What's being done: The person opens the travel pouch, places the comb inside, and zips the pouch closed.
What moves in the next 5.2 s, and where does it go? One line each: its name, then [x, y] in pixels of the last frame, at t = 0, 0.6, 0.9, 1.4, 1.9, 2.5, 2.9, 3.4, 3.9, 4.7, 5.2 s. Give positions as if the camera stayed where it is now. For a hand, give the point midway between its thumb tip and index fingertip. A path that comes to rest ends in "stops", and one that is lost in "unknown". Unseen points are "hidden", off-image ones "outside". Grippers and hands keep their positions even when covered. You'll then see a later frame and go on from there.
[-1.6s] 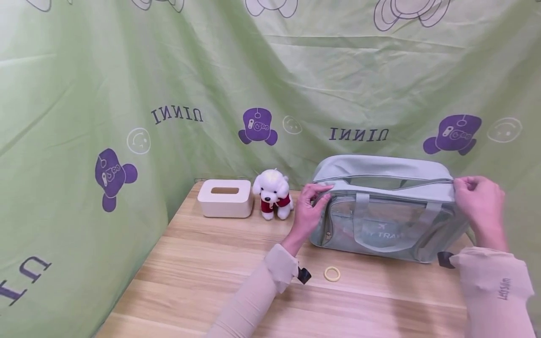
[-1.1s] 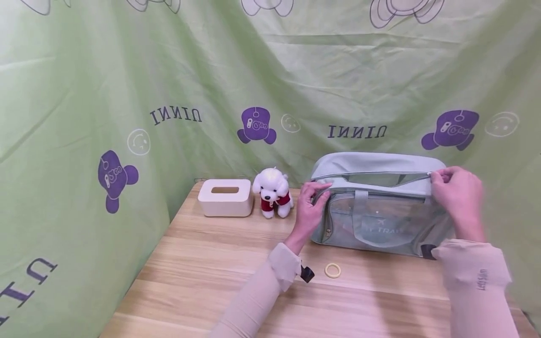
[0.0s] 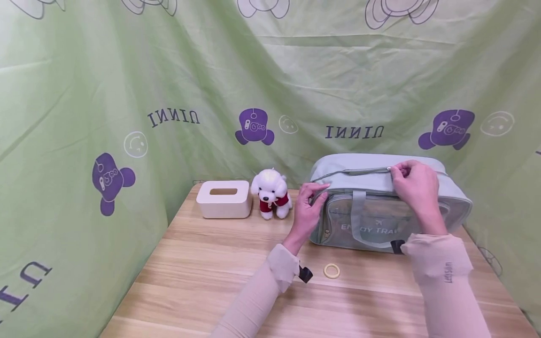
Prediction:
left hand: [330, 190] [329, 190] [328, 190] [329, 190] [329, 190] [328, 185] [332, 167] [335, 171] stops
right hand: [398, 169] [379, 171] [367, 171] [352, 170] [344, 171] [351, 180] [352, 186] [353, 186] [353, 186] [353, 187] [343, 186]

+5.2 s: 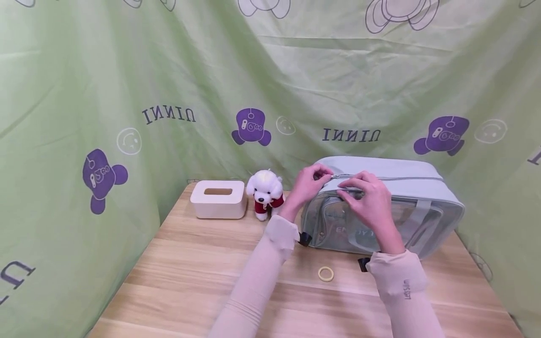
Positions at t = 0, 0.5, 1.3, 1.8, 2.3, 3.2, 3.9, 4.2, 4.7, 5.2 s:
left hand: [333, 175] [326, 173] [311, 173] [303, 179] [302, 184] [308, 184] [308, 185] [307, 188] [306, 198] [306, 202]
right hand: [340, 189] [341, 189] [342, 188] [343, 188] [344, 189] [333, 189] [325, 188] stops

